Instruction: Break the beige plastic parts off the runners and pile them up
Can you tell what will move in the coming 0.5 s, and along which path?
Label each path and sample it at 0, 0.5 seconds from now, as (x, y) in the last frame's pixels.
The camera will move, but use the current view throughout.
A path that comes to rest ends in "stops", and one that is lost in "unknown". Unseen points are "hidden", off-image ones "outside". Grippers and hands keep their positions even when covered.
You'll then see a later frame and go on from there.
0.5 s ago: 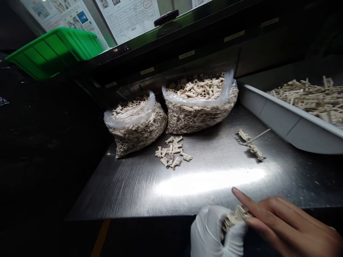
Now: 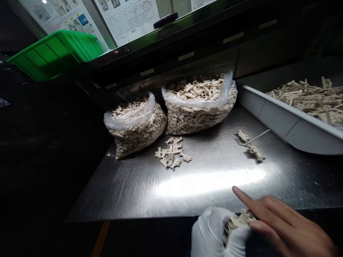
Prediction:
beige plastic part: (240, 221) (238, 232)

